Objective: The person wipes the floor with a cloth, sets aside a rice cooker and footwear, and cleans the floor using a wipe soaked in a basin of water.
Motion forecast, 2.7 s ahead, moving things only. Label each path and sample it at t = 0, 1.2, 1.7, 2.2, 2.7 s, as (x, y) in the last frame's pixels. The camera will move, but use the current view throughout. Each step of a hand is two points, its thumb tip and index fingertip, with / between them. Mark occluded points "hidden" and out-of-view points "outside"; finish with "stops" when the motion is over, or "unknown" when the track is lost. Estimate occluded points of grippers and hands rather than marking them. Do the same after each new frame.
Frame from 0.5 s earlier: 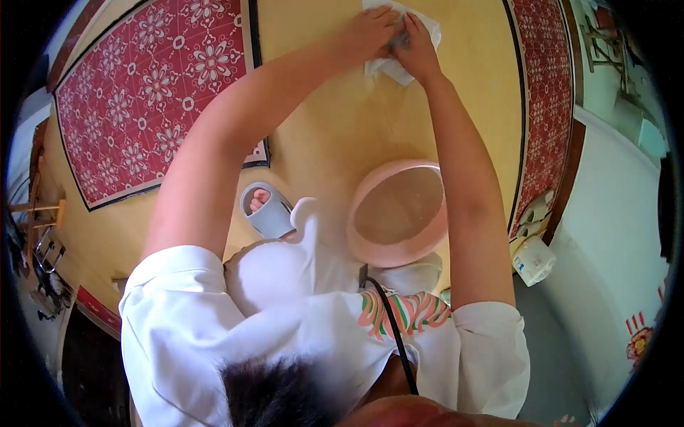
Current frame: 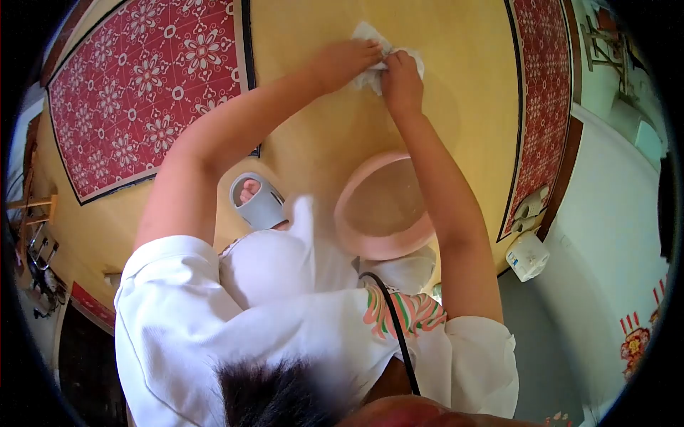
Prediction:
white wet wipe: (383, 60) (420, 91) (497, 134) (419, 90) (442, 124)
left hand: (361, 67)/(379, 57) (404, 38)/(440, 84) (373, 48)/(378, 54) (391, 99)/(401, 79) (369, 97)/(387, 84)
right hand: (386, 74)/(387, 61) (448, 113)/(448, 98) (513, 160)/(520, 148) (461, 139)/(475, 125) (462, 252)/(468, 248)

